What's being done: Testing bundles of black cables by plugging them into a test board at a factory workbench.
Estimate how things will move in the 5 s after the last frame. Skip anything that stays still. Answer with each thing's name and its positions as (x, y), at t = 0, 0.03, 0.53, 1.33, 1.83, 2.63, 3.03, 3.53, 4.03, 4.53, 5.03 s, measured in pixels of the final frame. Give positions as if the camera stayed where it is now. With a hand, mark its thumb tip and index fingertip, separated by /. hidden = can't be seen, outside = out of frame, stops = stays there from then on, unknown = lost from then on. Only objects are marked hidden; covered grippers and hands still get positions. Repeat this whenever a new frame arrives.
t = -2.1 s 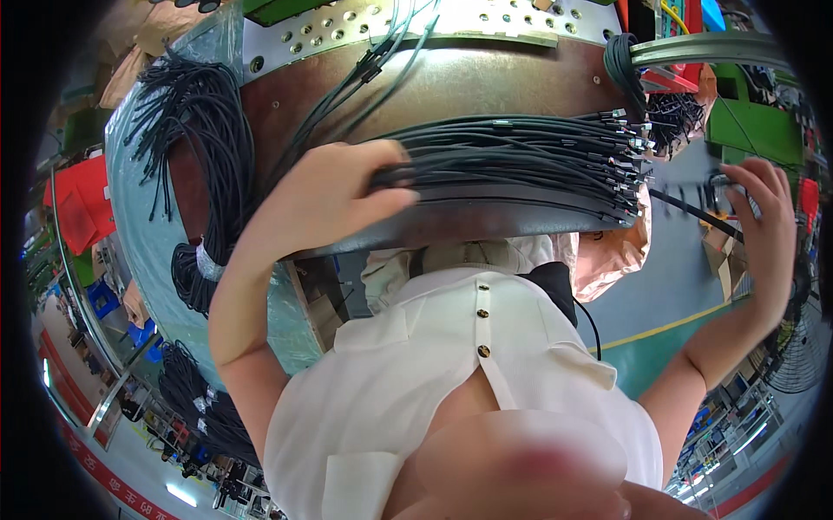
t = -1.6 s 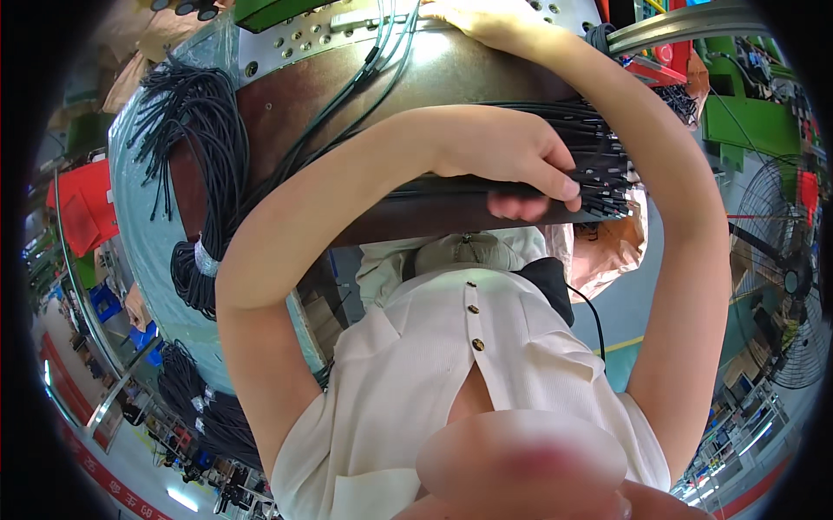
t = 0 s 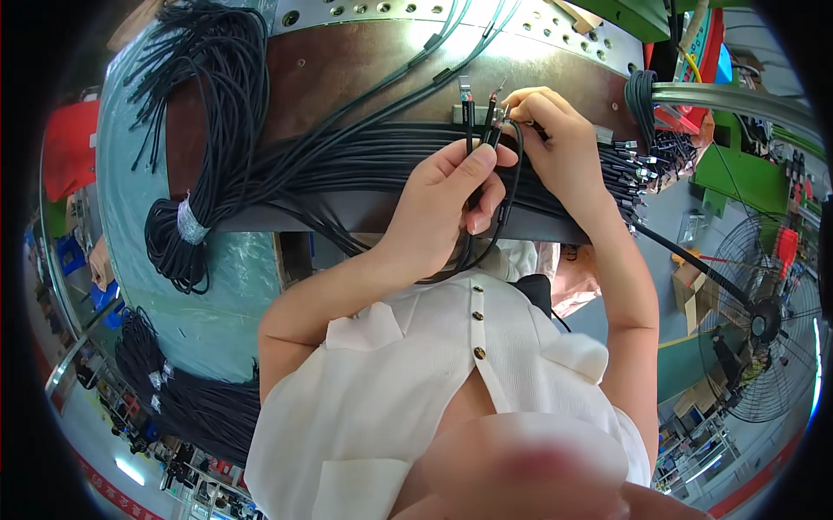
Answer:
slotted metal fixture bar: (531, 122) (532, 122) (523, 117) (527, 111) (528, 112) (545, 112) (542, 110) (533, 109) (538, 122) stops
bunch of four black cables: (364, 107) (364, 107) (364, 107) (364, 107) (364, 107) (364, 107) (364, 107) (364, 107) (431, 71) (417, 86) (447, 81)
bunch of four black cables: (456, 264) (456, 264) (462, 255) (472, 242) (487, 256) (472, 246) (475, 240) (469, 244) (457, 249) stops
left hand: (484, 146)/(513, 156) (485, 147)/(512, 158) (460, 146)/(487, 170) (475, 126)/(499, 109) (521, 140)/(532, 172) (482, 123)/(506, 92) (490, 116)/(500, 108) (475, 104)/(493, 71) outside outside outside
right hand: (518, 125)/(515, 113) (521, 126)/(517, 113) (538, 128)/(544, 120) (561, 133)/(568, 128) (571, 133)/(571, 120) (583, 141)/(586, 134) (586, 140)/(589, 129) (566, 138)/(573, 126) outside outside outside

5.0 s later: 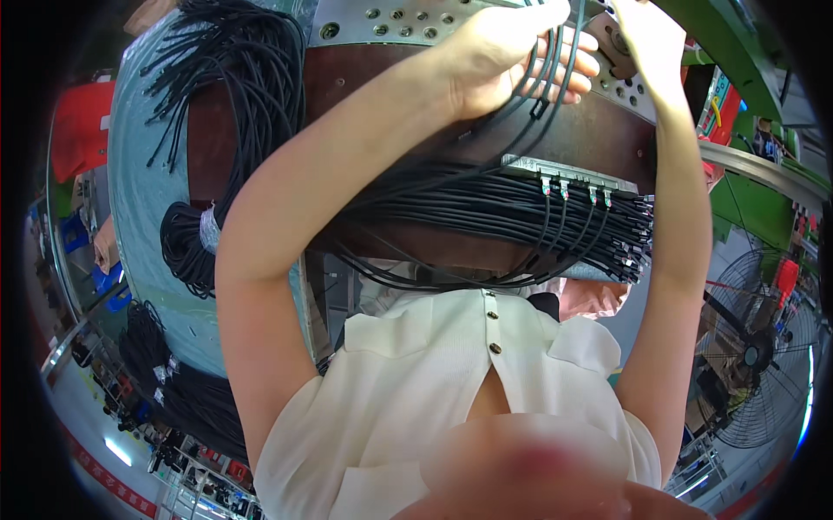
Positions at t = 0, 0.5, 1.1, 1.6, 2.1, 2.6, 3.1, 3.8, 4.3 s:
slotted metal fixture bar: (571, 173) (571, 173) (534, 112) hidden hidden hidden hidden outside hidden
slotted metal fixture bar: hidden (584, 43) (524, 79) stops
bunch of four black cables: (495, 136) (300, 134) hidden hidden hidden hidden hidden hidden hidden
bunch of four black cables: (488, 282) (488, 282) (514, 264) (447, 143) (446, 143) (469, 142) (467, 145) (418, 134) (418, 134)
black branched plastic runner: hidden (578, 48) (525, 96) stops
left hand: (550, 6)/(577, 42) (155, 81)/(169, 95) (559, 200)/(554, 224) outside outside outside outside (399, 130)/(409, 85) (344, 234)/(341, 220)
right hand: (600, 3)/(610, 10) (608, 67)/(606, 58) (567, 123)/(562, 96) outside outside outside outside/(585, 0) (696, 209)/(708, 187) (574, 253)/(579, 241)

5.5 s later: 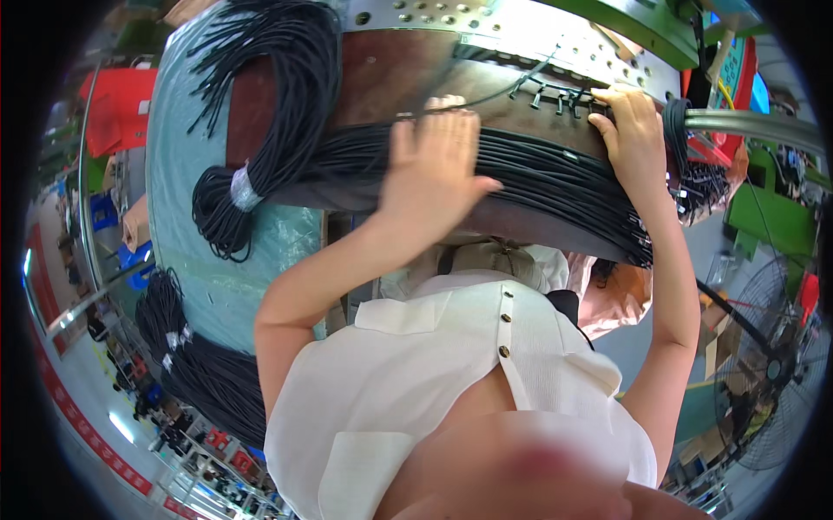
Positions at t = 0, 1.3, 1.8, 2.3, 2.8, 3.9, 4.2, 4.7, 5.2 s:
slotted metal fixture bar: (540, 70) (557, 85) (548, 105) (572, 131) (572, 131) (574, 130) (565, 131) stops
bunch of four black cables: hidden hidden (591, 226) (489, 243) (477, 238) (495, 259) (494, 261) (501, 272) (519, 260)
left hand: (492, 190)/(478, 119) (544, 164)/(543, 153) (656, 250)/(644, 262) (574, 175)/(578, 186) (579, 161)/(579, 157) (522, 149)/(545, 165) (528, 153)/(550, 173) (542, 160)/(562, 195) (556, 152)/(582, 158)
right hand: (591, 111)/(600, 83) (592, 81)/(587, 67) (589, 111)/(577, 94) (577, 169)/(559, 156) (613, 176)/(620, 170) (564, 146)/(551, 122) (562, 150)/(549, 126) (570, 140)/(571, 130) (602, 137)/(602, 126)

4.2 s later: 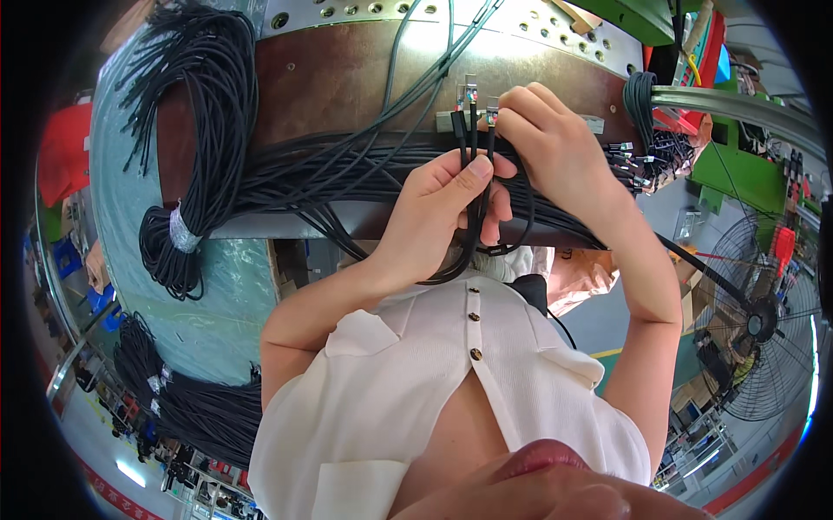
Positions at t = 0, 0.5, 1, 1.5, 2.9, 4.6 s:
bunch of four black cables: (397, 110) (397, 110) (397, 110) (397, 110) (434, 111) hidden
bunch of four black cables: (453, 270) (462, 280) (479, 268) (480, 270) (471, 257) (427, 114)
left hand: (480, 153)/(506, 171) (497, 161)/(522, 195) (514, 155)/(542, 154) (518, 130)/(549, 158) outside outside
right hand: (518, 142)/(503, 118) (527, 128)/(527, 118) (562, 124)/(562, 113) (570, 134)/(571, 121) outside outside

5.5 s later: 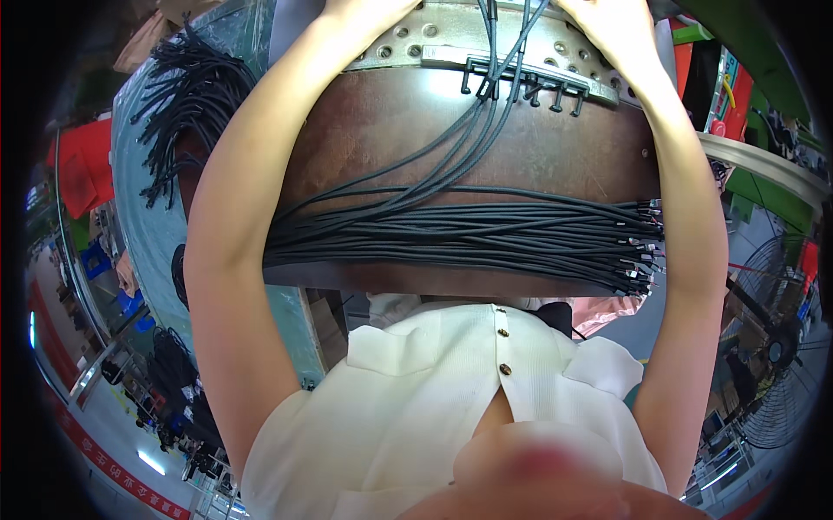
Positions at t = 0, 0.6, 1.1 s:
left hand: outside (360, 272)/(363, 260) (359, 244)/(353, 229)
right hand: outside (629, 262)/(644, 245) (594, 250)/(597, 238)

